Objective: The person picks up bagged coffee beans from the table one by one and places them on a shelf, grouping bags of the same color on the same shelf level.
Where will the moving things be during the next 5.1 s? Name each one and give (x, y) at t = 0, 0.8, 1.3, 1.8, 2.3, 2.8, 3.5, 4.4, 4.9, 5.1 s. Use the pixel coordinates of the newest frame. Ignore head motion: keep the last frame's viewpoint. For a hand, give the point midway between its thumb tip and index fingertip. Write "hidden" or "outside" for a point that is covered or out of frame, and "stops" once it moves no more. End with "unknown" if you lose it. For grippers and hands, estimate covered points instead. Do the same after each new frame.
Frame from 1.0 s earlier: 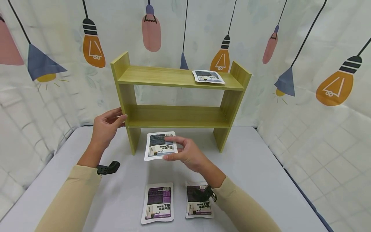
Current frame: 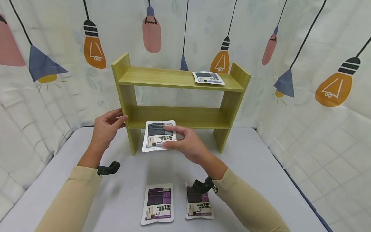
white and blue coffee bag: (159, 135) (158, 122) (158, 112) (157, 104) (158, 96) (159, 89) (159, 84) (157, 82) (157, 79) (158, 79)
right hand: (157, 138) (156, 124) (156, 113) (155, 104) (156, 95) (157, 88) (157, 83) stops

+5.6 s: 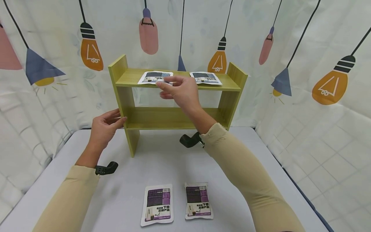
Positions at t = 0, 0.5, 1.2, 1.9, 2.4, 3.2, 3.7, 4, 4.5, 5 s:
right hand: (152, 80) (153, 80) (152, 80) (152, 79) (156, 85) (171, 136) (180, 163) (186, 174) (191, 186) (194, 190)

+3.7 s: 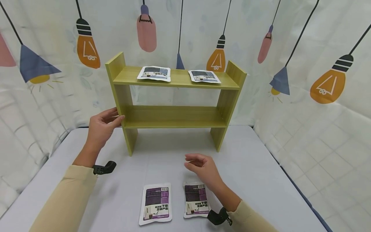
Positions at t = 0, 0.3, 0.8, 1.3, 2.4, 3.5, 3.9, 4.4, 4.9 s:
right hand: (179, 162) (184, 173) (189, 185) (192, 189) (191, 198) (189, 200) stops

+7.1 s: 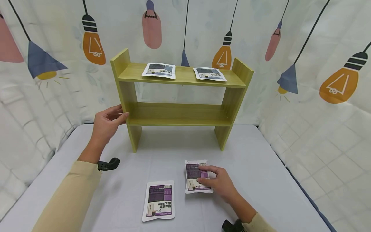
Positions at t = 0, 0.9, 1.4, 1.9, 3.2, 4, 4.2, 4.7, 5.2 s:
white and purple coffee bag: (198, 177) (200, 163) (202, 155) (204, 146) (205, 129) (205, 126) stops
right hand: (192, 175) (195, 162) (197, 154) (200, 145) (201, 127) stops

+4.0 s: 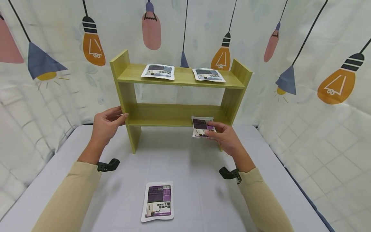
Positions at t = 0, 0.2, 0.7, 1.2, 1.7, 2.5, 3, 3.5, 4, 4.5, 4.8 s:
white and purple coffee bag: (204, 127) (205, 127) (204, 127) (205, 125) (205, 123) (205, 120) (205, 118) (205, 116) stops
right hand: (201, 128) (201, 130) (202, 131) (202, 128) (202, 127) (202, 124) (202, 123) stops

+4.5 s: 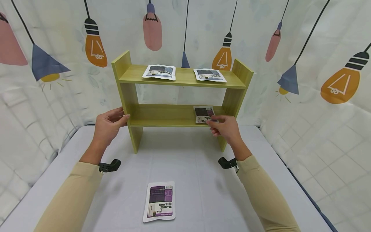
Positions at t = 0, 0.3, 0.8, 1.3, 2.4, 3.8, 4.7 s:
right hand: (203, 120) (202, 121) (202, 121) (203, 120) (199, 130) (177, 162) (163, 193)

